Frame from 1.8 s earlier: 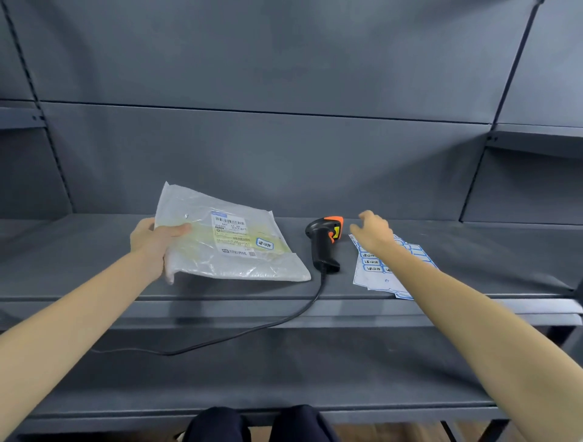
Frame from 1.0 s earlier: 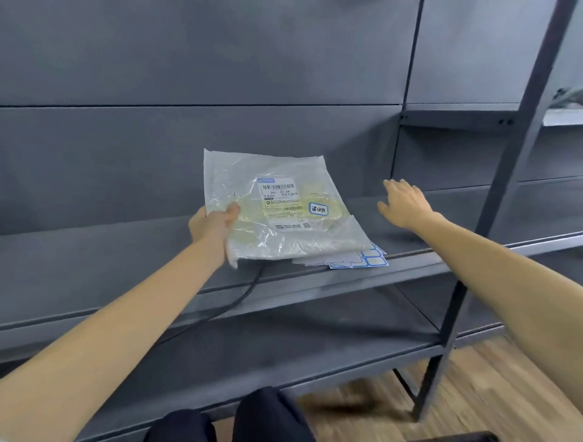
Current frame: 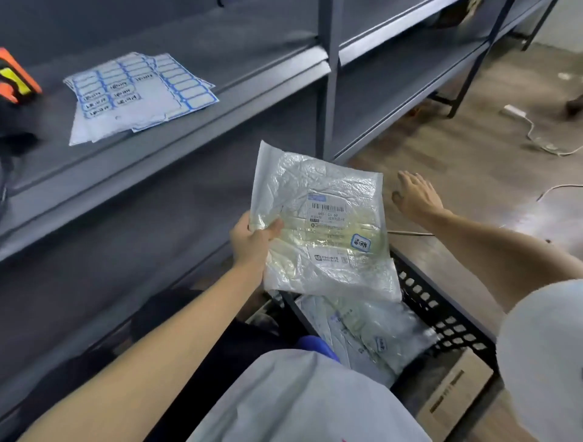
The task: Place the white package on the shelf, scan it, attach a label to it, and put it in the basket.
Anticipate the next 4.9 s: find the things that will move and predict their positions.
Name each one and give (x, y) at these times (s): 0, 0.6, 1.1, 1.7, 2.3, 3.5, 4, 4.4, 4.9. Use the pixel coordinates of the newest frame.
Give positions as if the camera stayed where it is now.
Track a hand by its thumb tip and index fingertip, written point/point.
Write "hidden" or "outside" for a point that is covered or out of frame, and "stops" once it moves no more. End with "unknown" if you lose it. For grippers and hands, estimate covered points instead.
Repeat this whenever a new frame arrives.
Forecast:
wide white plastic package: (321, 226) (332, 285) (355, 285) (366, 313) (357, 327) hidden hidden hidden hidden
left hand: (284, 221)/(273, 220) (298, 278)/(289, 278) (315, 278)/(301, 278) (297, 270)/(287, 254) (281, 269)/(271, 250) outside outside outside outside
right hand: (398, 194)/(402, 174) (380, 269)/(382, 258) (374, 267)/(373, 271) (375, 294)/(369, 284) (364, 300)/(370, 286) (42, 324)/(47, 285) outside outside outside

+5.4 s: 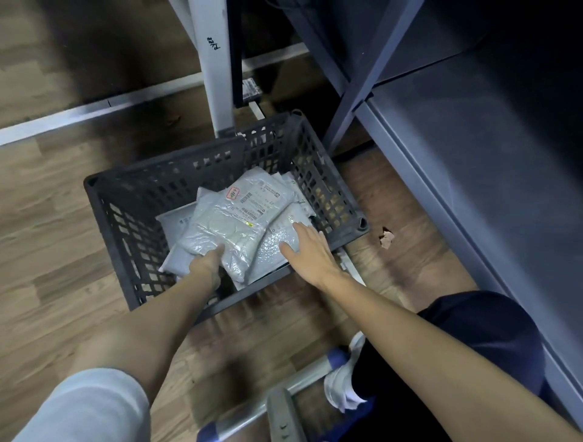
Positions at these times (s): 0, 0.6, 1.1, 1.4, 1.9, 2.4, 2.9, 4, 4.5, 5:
long white package with red sticker: (239, 220) (245, 221) (298, 195) (472, 41) outside outside hidden hidden hidden hidden
left hand: (224, 241)/(212, 254) (201, 251)/(178, 232) (197, 193)/(195, 157) (310, 23)/outside unknown
right hand: (282, 241)/(296, 221) (310, 224)/(322, 204) (454, 117)/(454, 103) outside unknown

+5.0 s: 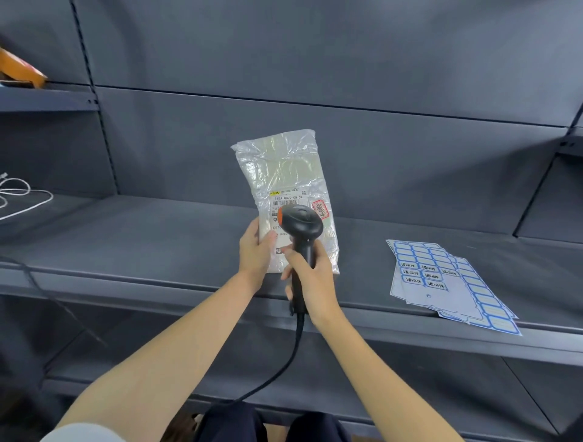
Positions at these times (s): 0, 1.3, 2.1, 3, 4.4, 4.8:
long white package with red sticker: (287, 193) (283, 202) (289, 219) (285, 249) (275, 261) (275, 261)
black and orange barcode scanner: (302, 244) (360, 230) (364, 238) stops
sheet of blue-bordered labels: (428, 275) (428, 275) (428, 275) (429, 275) (305, 234) (301, 234)
small blue-bordered label sticker: hidden hidden hidden (432, 275) (305, 221) (307, 219)
left hand: (271, 233)/(275, 218) (269, 234)/(270, 218) (269, 233)/(273, 223) (259, 253)/(270, 241) (301, 224)/(299, 212) (303, 220)/(300, 209)
right hand: (286, 250)/(291, 249) (348, 229)/(357, 229) (348, 241)/(376, 238) (428, 279)/(440, 272) (323, 223)/(326, 209) (315, 231)/(316, 225)

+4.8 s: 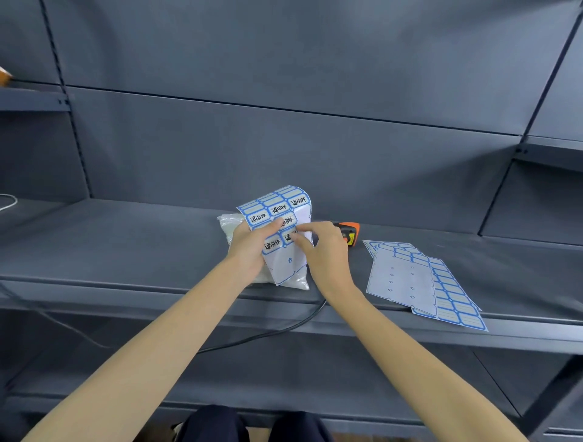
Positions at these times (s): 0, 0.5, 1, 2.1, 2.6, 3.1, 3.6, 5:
long white package with red sticker: (255, 260) (255, 260) (255, 260) (255, 260) (255, 260) (255, 260) (262, 253) (431, 221)
sheet of blue-bordered labels: (278, 233) (278, 235) (276, 234) (187, 231) (187, 228) (250, 218) (387, 226) (410, 285)
small blue-bordered label sticker: (287, 221) (287, 224) (287, 225) (279, 251) (279, 258) (278, 256) (277, 254) (449, 248)
left hand: (282, 222)/(280, 211) (281, 224)/(278, 211) (271, 219)/(277, 213) (184, 223)/(181, 209) (184, 221)/(179, 206) (242, 212)/(242, 195) (247, 237)/(235, 232) (403, 233)/(390, 209)
right hand: (294, 232)/(295, 226) (291, 223)/(295, 222) (291, 223)/(295, 226) (281, 249)/(290, 253) (274, 252)/(270, 259) (273, 193)/(267, 203) (394, 220)/(399, 225) (450, 204)/(438, 207)

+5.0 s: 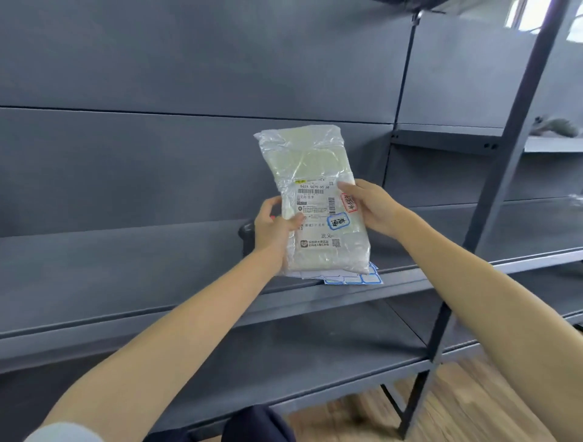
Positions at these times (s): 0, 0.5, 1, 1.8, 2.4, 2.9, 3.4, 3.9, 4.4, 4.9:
long white package with red sticker: (314, 200) (465, 294) outside outside outside outside hidden hidden hidden hidden
small blue-bordered label sticker: (338, 221) (499, 323) outside outside outside outside hidden hidden hidden hidden
left hand: (303, 216)/(290, 197) (410, 303)/(418, 301) (404, 407)/(408, 380) (378, 439)/(380, 408) (370, 419)/(370, 387) (312, 368)/(306, 339) (150, 406)/(136, 380) outside outside outside
right hand: (338, 185)/(332, 190) (487, 287)/(468, 277) outside outside outside (335, 367)/(344, 346) (180, 383)/(196, 348) outside outside outside

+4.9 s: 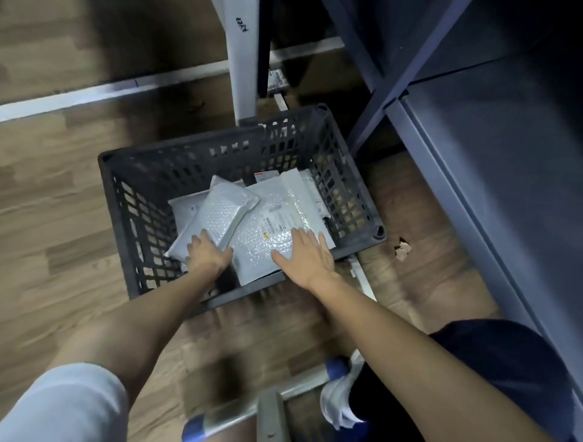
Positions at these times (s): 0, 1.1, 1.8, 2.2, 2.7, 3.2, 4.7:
small white bubble mailer: (214, 221) (221, 196) (338, 170) hidden hidden hidden hidden
left hand: (230, 248)/(203, 232) (200, 227)/(201, 215) (278, 226)/(301, 219) (461, 21)/outside unknown
right hand: (274, 248)/(295, 225) (278, 243)/(300, 218) (405, 193)/(427, 156) unknown

